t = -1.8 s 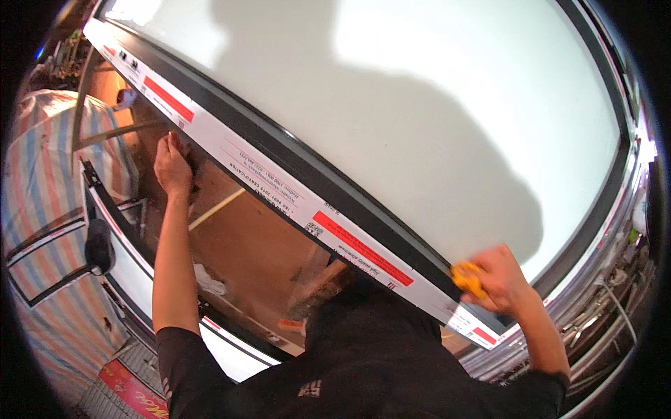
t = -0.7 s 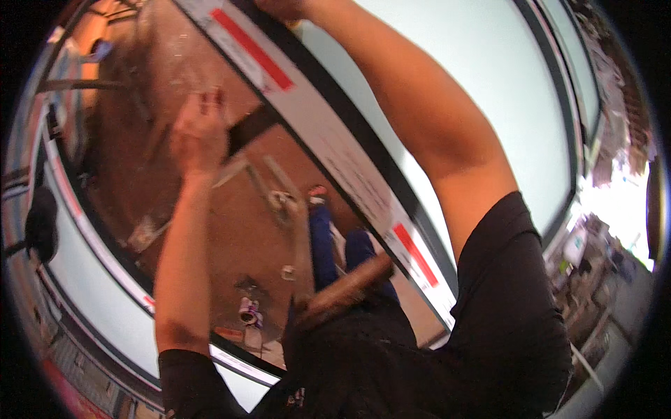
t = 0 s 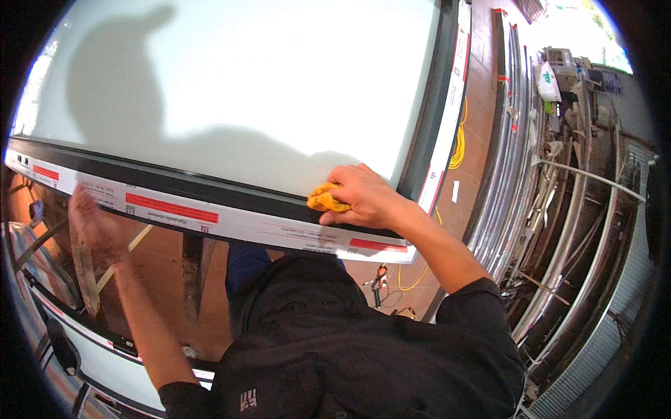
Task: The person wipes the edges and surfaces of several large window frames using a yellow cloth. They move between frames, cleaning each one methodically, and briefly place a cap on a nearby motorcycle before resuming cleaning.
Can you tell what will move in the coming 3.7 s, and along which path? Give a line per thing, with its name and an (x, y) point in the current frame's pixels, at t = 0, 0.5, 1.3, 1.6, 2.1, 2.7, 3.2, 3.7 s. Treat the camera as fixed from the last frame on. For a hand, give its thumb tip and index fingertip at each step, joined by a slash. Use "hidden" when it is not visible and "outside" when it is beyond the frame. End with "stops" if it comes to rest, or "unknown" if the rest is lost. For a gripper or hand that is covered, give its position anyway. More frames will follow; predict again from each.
yellow cloth: (327, 199) (363, 213) (396, 110) (385, 135) (387, 138) (379, 216) (415, 87) (386, 173)
left hand: (84, 198)/(81, 183) (168, 147)/(146, 138) (237, 161)/(194, 152) (225, 157)/(189, 153) (221, 164)/(192, 159) (216, 162)/(176, 174) (253, 187)/(208, 213) (250, 185)/(206, 213)
right hand: (322, 225)/(338, 202) (371, 240)/(387, 213) (417, 118)/(419, 108) (404, 139)/(403, 128) (401, 145)/(408, 126) (399, 217)/(388, 202) (428, 91)/(418, 80) (404, 165)/(396, 147)

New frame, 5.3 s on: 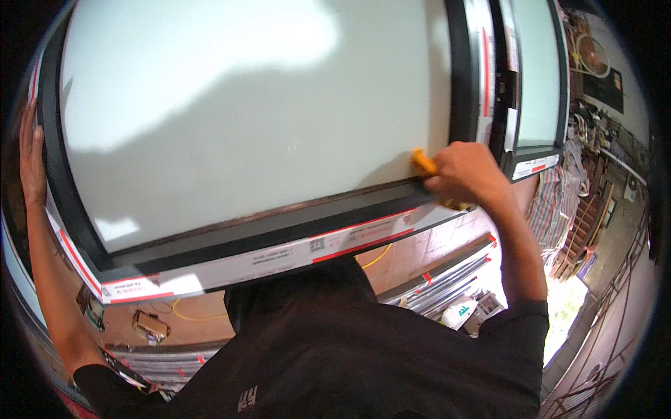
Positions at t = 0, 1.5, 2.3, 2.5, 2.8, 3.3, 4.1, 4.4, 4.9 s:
yellow cloth: (425, 163) (114, 247) (412, 160) (419, 198) (399, 190) (423, 166) (456, 137) (518, 153) (511, 151)
right hand: (428, 184)/(445, 177) (133, 265)/(150, 247) (415, 187)/(427, 166) (415, 228)/(431, 180) (468, 233)/(474, 193) (502, 190)/(504, 176) (520, 194)/(523, 186) (543, 160)/(546, 154) (546, 159)/(546, 153)

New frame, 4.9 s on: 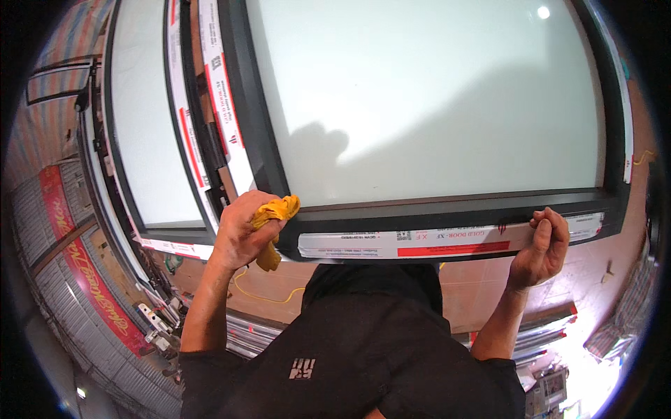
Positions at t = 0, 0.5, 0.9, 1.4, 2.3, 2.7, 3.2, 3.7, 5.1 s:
yellow cloth: (273, 216) (320, 215) (492, 196) (577, 213) (438, 209) (596, 200) (597, 94) (530, 179) (215, 328)
left hand: (281, 223)/(280, 205) (301, 213)/(300, 211) (485, 202)/(487, 189) (573, 200)/(568, 193) (415, 207)/(413, 201) (592, 191)/(592, 183) (593, 86)/(592, 80) (545, 165)/(533, 155) (214, 333)/(214, 327)
right hand: (544, 225)/(547, 211) (557, 229)/(558, 216) (607, 228)/(608, 219) (604, 237)/(603, 227) (601, 219)/(600, 212) (611, 227)/(601, 225) (603, 211)/(596, 215) (601, 200)/(598, 205) (212, 328)/(209, 317)

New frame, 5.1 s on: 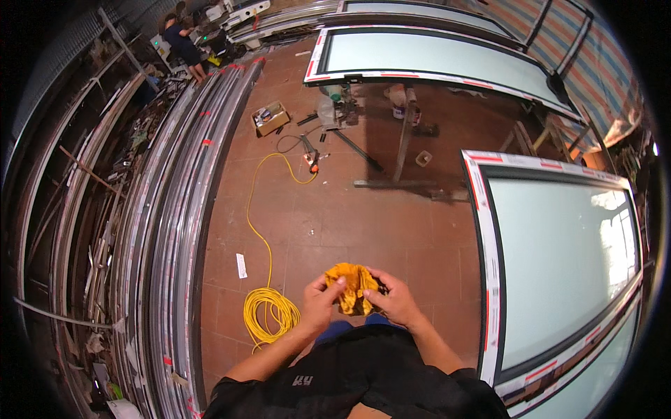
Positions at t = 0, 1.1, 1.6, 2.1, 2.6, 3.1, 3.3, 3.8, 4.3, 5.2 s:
yellow cloth: (352, 286) (362, 77) (330, 65) (331, 75) (362, 80) (438, 86) (404, 79) (477, 93) (530, 102) (311, 75)
left hand: (342, 279)/(347, 275) (374, 88)/(362, 78) (332, 61)/(328, 67) (331, 78)/(332, 73) (361, 82)/(363, 78) (430, 86)/(433, 85) (401, 78)/(406, 79) (473, 91)/(474, 91) (525, 104)/(524, 106) (328, 86)/(328, 87)
right hand: (364, 293)/(366, 271) (370, 76)/(368, 78) (438, 82)/(436, 86) (462, 86)/(462, 87) (480, 89)/(480, 89) (479, 89)/(479, 88) (494, 91)/(493, 92) (486, 88)/(486, 93) (487, 94)/(486, 99) (498, 100)/(501, 108)

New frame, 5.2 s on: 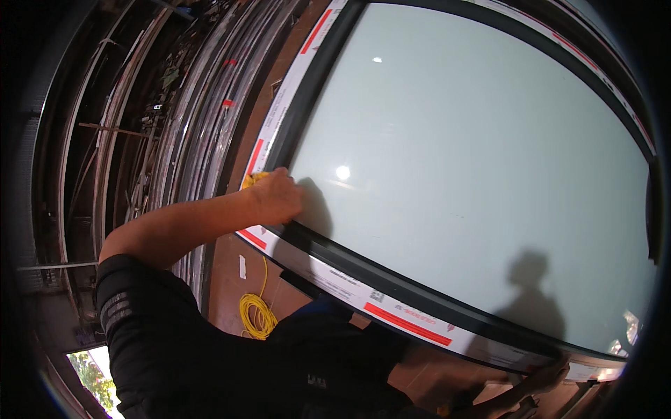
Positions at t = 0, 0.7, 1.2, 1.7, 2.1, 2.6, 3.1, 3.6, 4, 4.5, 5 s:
yellow cloth: (254, 181) (248, 185) (244, 187) (328, 15) (337, 12) (369, 88) (410, 241) (512, 285) (492, 280) (543, 315) (599, 346)
left hand: (283, 216)/(287, 213) (344, 50)/(339, 46) (278, 204)/(276, 202) (367, 10)/(365, 8) (369, 7)/(363, 8) (280, 153)/(277, 150) (423, 254)/(412, 236) (513, 299)/(509, 287) (488, 291)/(490, 280) (539, 323)/(544, 314) (599, 344)/(600, 341)
right hand: (568, 358)/(564, 357) (567, 369)/(575, 360) (569, 362)/(569, 360) (560, 368)/(560, 366) (558, 365)/(556, 366) (559, 349)/(554, 356) (559, 336)/(557, 342) (561, 334)/(557, 340) (558, 337)/(557, 340) (568, 359)/(573, 356) (580, 392)/(571, 394)

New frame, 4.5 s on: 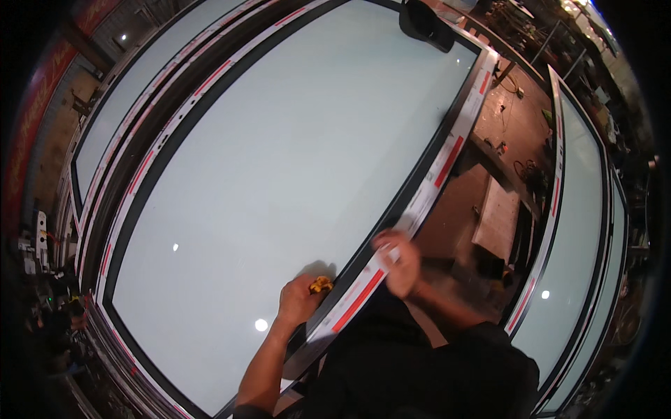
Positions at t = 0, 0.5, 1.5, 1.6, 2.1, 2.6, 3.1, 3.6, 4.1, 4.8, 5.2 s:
yellow cloth: (320, 285) (418, 161) (464, 74) (466, 70) (473, 58) (440, 128) (328, 300) (157, 266) (154, 215) (284, 45) hidden
left hand: (325, 292)/(321, 282) (413, 165)/(411, 160) (467, 63)/(465, 63) (469, 61)/(466, 60) (472, 56)/(469, 54) (433, 133)/(438, 129) (319, 307)/(330, 294) (157, 269)/(156, 271) (154, 182)/(154, 190) (276, 45)/(278, 41) (169, 164)/(165, 162)
right hand: (386, 248)/(386, 239) (491, 155)/(492, 166) (482, 158)/(490, 165) (482, 158)/(489, 165) (480, 161)/(488, 167) (485, 160)/(488, 164) (489, 164)/(495, 162) (469, 123)/(477, 116) (469, 130)/(476, 119) (463, 129)/(478, 125) (459, 96)/(470, 78)

